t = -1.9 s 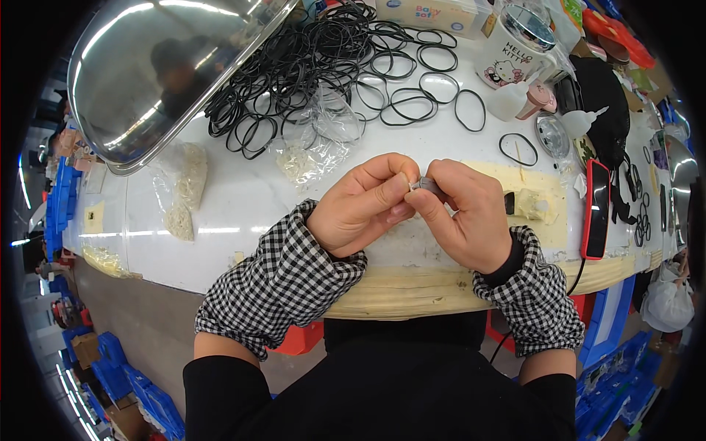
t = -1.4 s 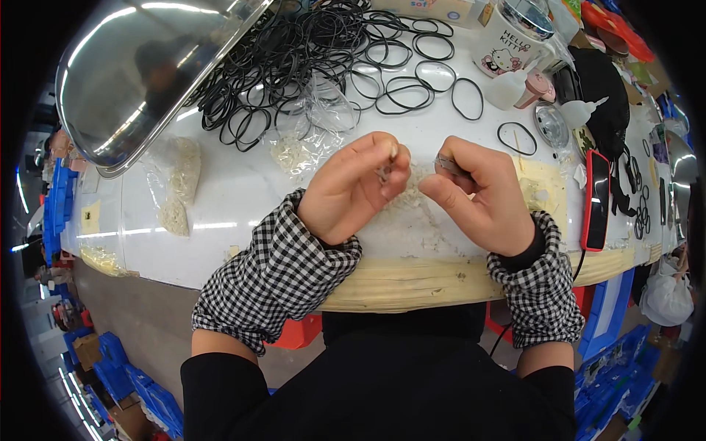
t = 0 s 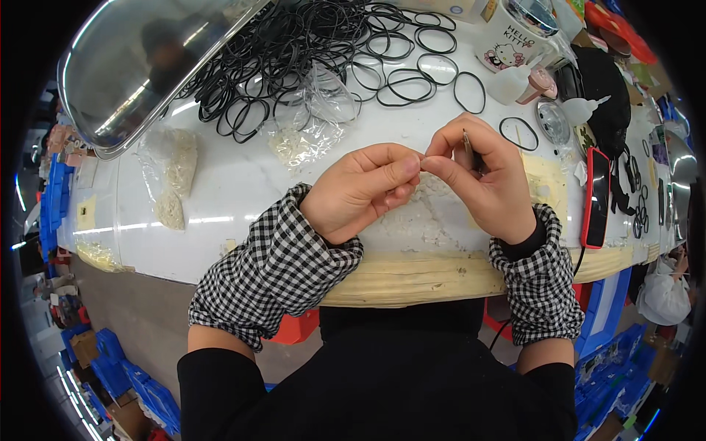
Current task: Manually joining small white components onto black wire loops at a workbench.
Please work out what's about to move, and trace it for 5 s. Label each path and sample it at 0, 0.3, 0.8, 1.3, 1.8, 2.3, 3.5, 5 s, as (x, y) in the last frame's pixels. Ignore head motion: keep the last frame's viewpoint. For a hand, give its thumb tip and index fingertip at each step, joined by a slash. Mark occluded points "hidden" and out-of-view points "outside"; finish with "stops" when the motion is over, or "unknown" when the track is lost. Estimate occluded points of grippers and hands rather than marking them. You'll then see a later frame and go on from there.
metal tweezers: (470, 151) (477, 158) (436, 152) (432, 159) (431, 160) (433, 164) (464, 152) (428, 160)
small white component: hidden (422, 156) (408, 146) (412, 156) (411, 159) (413, 160) hidden hidden
left hand: (407, 160)/(424, 170) (407, 154)/(421, 161) (394, 139)/(411, 147) (394, 149)/(408, 157) (396, 157)/(407, 161) (397, 154)/(408, 161) (406, 158)/(427, 170) (393, 148)/(416, 154)
right hand: (430, 164)/(436, 152) (430, 163)/(428, 150) (407, 174)/(438, 168) (406, 168)/(437, 169) (407, 172)/(437, 174) (411, 171)/(438, 178) (426, 165)/(433, 155) (402, 172)/(433, 170)

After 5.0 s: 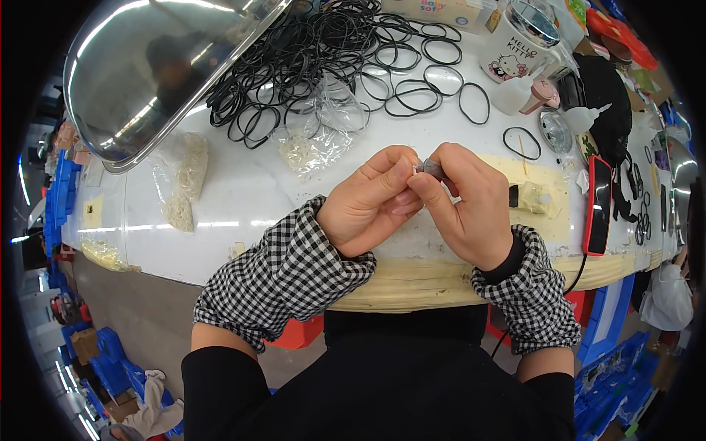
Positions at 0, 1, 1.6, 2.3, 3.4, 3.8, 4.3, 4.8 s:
metal tweezers: (432, 169) (462, 157) (416, 202) (452, 181) (430, 167) (428, 168) (433, 178) (479, 143)
handful of small translucent parts: hidden (385, 169) (362, 155) hidden hidden hidden hidden hidden
small white component: (415, 169) (398, 143) hidden hidden hidden hidden hidden hidden
left hand: (399, 157)/(421, 163) (383, 135)/(397, 137) (355, 124)/(373, 126) (403, 151)/(420, 163) (394, 145)/(407, 181) (396, 148)/(408, 176) (398, 149)/(413, 175) (390, 142)/(405, 158)
right hand: (407, 180)/(437, 179) (433, 174)/(457, 177) (422, 211)/(431, 198) (446, 173)/(431, 155) (406, 178)/(437, 178) (407, 177)/(435, 178) (407, 189)/(433, 186) (447, 149)/(470, 163)

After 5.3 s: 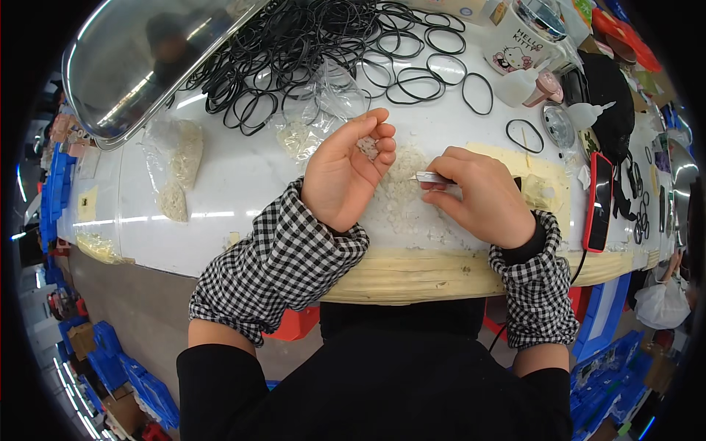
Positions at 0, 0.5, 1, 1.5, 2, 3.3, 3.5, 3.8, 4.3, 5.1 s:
metal tweezers: (432, 178) (451, 157) (468, 153) (470, 153) (461, 162) (439, 162) (438, 164) (441, 164) (442, 165) (415, 188)
handful of small translucent parts: (367, 147) (380, 159) (384, 164) (388, 170) (392, 175) hidden hidden hidden hidden (363, 139)
small white component: hidden (429, 149) (426, 151) (428, 153) (427, 149) (422, 160) (421, 161) (423, 163) (423, 160) hidden
left hand: (366, 119)/(381, 115) (390, 126)/(403, 132) (415, 150)/(428, 163) (417, 151)/(432, 163) (409, 140)/(425, 152) (411, 148)/(432, 164) (409, 151)/(429, 165) (413, 150)/(430, 167) (410, 147)/(425, 167) (358, 119)/(371, 113)
right hand: (434, 193)/(440, 185) (439, 169)/(446, 162) (439, 157)/(442, 146) (438, 151)/(440, 141) (444, 160)/(435, 137) (416, 170)/(442, 172) (414, 172)/(440, 176) (416, 173)/(444, 174) (420, 173)/(450, 178) (426, 194)/(434, 184)

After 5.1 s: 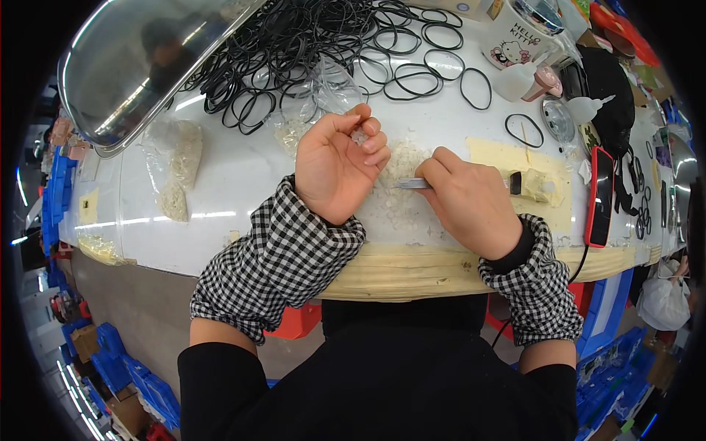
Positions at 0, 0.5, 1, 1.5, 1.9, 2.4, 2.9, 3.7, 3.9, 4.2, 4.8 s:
metal tweezers: (414, 184) (458, 151) (443, 147) (438, 152) (436, 156) (438, 162) (482, 135) (440, 182) (474, 146) (473, 150) (441, 152)
handful of small translucent parts: (360, 136) (380, 152) (403, 172) hidden hidden hidden (393, 168) (377, 152) (398, 177) (397, 177) hidden
left hand: (354, 116)/(367, 110) (414, 145)/(425, 153) (403, 140)/(427, 149) (405, 143)/(423, 160) (406, 145)/(429, 158) (406, 142)/(424, 164) (401, 133)/(410, 152) (380, 122)/(397, 126) (410, 142)/(431, 155) (410, 137)/(423, 159) (396, 128)/(413, 156)
right hand: (425, 190)/(433, 180) (432, 152)/(442, 146) (417, 161)/(445, 156) (414, 163)/(446, 166) (415, 166)/(446, 170) (415, 170)/(443, 175) (448, 143)/(473, 152) (443, 188)/(451, 180) (438, 153)/(441, 145) (432, 160)/(440, 150) (416, 163)/(448, 168)

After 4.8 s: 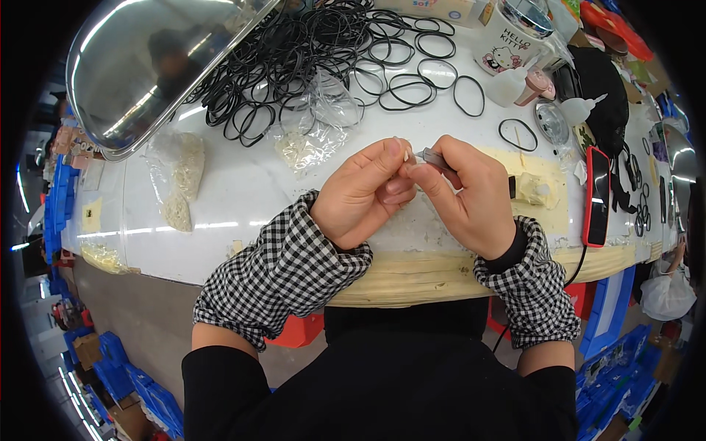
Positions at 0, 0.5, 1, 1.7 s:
metal tweezers: (435, 160) (425, 162) (424, 164) (422, 169)
right hand: (410, 171)/(443, 175) (404, 171)/(437, 180) (403, 173)/(432, 179) (401, 178)/(425, 184)

